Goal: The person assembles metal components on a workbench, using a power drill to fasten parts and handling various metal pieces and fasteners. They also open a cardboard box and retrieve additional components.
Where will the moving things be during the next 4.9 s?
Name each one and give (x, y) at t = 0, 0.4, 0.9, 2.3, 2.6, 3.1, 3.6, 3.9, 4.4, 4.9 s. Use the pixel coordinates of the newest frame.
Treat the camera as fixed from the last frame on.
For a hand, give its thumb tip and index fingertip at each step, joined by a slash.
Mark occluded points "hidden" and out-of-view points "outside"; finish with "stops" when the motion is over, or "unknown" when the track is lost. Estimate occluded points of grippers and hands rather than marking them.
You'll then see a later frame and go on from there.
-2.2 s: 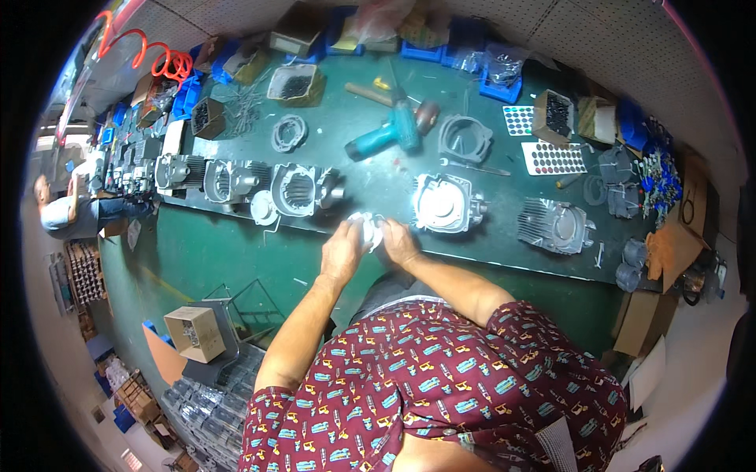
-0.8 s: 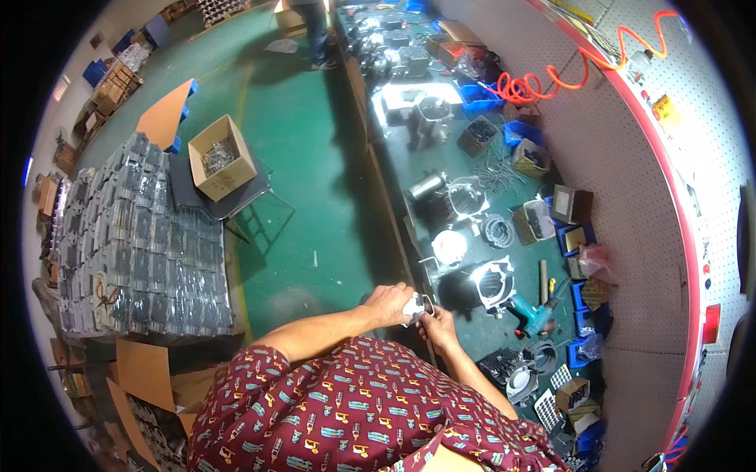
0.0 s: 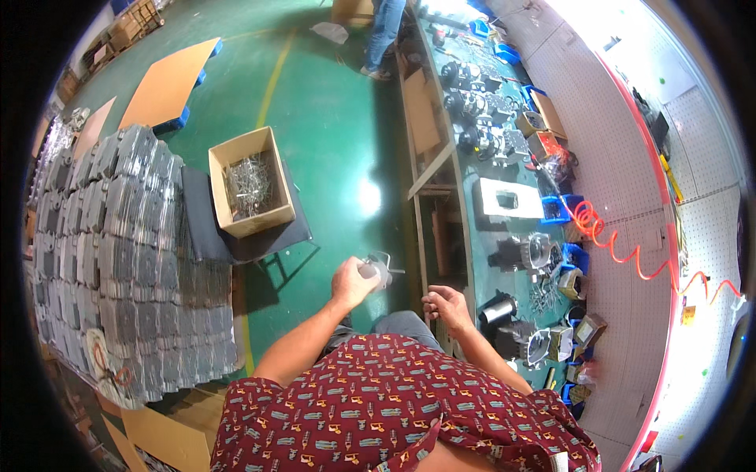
silver flanged cover with cylindrical stem: (376, 271) (352, 197) (321, 138) hidden hidden hidden hidden hidden hidden hidden
left hand: (377, 278)/(361, 267) (348, 192)/(339, 200) (318, 136)/(317, 143) (392, 84)/(388, 83) (363, 133)/(363, 136) (392, 159)/(392, 159) (444, 301)/(443, 305) (425, 380)/(424, 382) (411, 396)/(415, 392) (405, 432)/(405, 427)
right hand: (430, 294)/(429, 288) (433, 227)/(432, 228) (443, 139)/(444, 142) (437, 88)/(443, 79) (422, 64)/(429, 60) (407, 278)/(415, 282) (344, 350)/(343, 354) (253, 362)/(250, 360) (187, 463)/(182, 460) (174, 462)/(167, 460)

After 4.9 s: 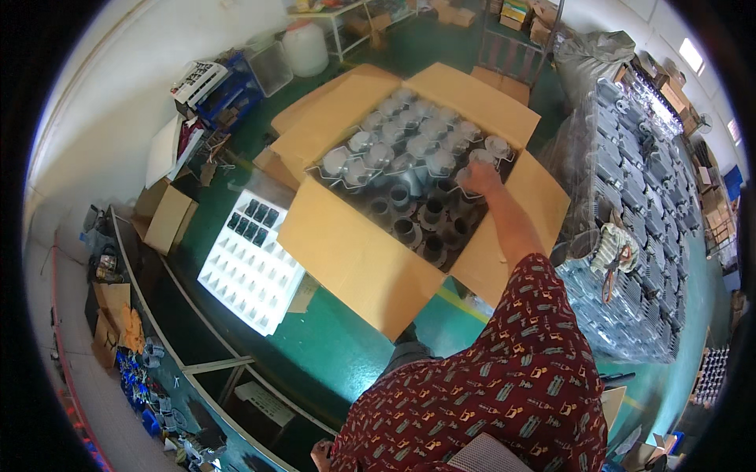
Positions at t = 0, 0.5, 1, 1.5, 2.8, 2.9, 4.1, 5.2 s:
silver flanged cover with cylindrical stem: (481, 160) (469, 163) (464, 131) (288, 449) outside outside outside outside
left hand: (328, 435)/(334, 439) (323, 432)/(331, 434) (328, 432)/(325, 432) (298, 458)/(286, 451) outside outside outside outside
right hand: (465, 180)/(470, 171) (474, 148)/(482, 144) (462, 134)/(457, 118) (297, 428)/(277, 434) outside outside outside outside

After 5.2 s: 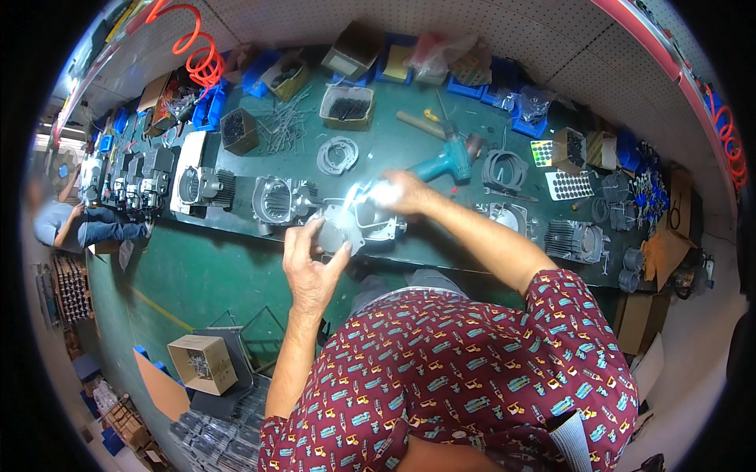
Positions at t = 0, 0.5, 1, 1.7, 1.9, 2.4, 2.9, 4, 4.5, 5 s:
silver flanged cover with cylindrical stem: (338, 231) (374, 213) (379, 211) (379, 214) (380, 217) (376, 216) stops
silver flanged cover with cylindrical stem: (320, 231) (320, 231) (320, 231) (320, 231) (320, 231) (320, 231) (329, 233) (281, 280) (252, 262) (219, 233)
left hand: (345, 248)/(323, 221) (371, 231)/(359, 205) (379, 226)/(368, 200) (379, 229)/(371, 204) (378, 228)/(371, 207) (365, 221)/(356, 201) (323, 238)/(324, 218) (282, 289)/(266, 273) (254, 274)/(237, 252) (223, 241)/(205, 219)
right hand: (382, 201)/(382, 177) (385, 186)/(367, 171) (378, 187)/(366, 179) (376, 191)/(369, 184) (372, 190)/(374, 187) (374, 187)/(376, 185) (397, 188)/(393, 182) (276, 265)/(285, 256) (250, 247)/(252, 238) (220, 207)/(217, 191)

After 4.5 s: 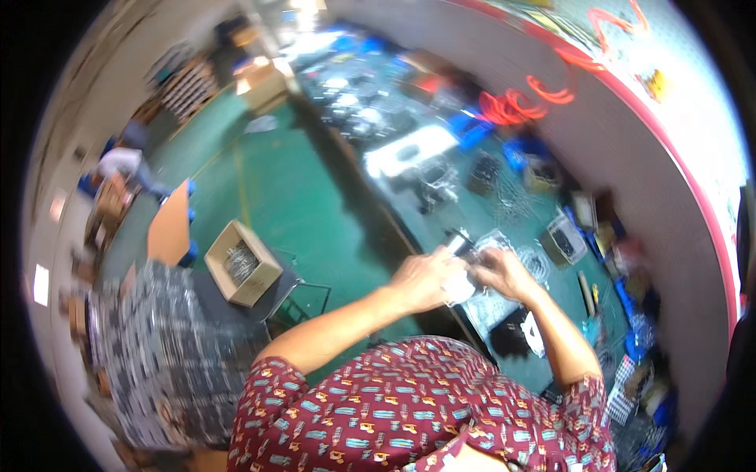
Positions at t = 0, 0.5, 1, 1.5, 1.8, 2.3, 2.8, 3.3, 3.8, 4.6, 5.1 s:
silver flanged cover with cylindrical stem: (461, 283) (481, 241) (493, 248) (499, 254) (498, 256) (495, 258) (495, 260) (494, 260) (487, 260) hidden hidden
left hand: (453, 292)/(460, 265) (469, 252)/(474, 224) (485, 259)/(481, 237) (492, 263)/(490, 241) (490, 266)/(489, 246) (488, 267)/(487, 245) (489, 269)/(488, 248) (486, 269)/(487, 251) (481, 268)/(484, 250) (533, 330)/(534, 328) (459, 406)/(458, 402)
right hand: (471, 273)/(473, 268) (491, 229)/(490, 214) (520, 227)/(518, 223) (508, 235)/(503, 227) (507, 241)/(500, 231) (500, 244)/(497, 234) (502, 247)/(496, 236) (497, 242)/(498, 243) (493, 242)/(496, 243) (382, 441)/(381, 437) outside

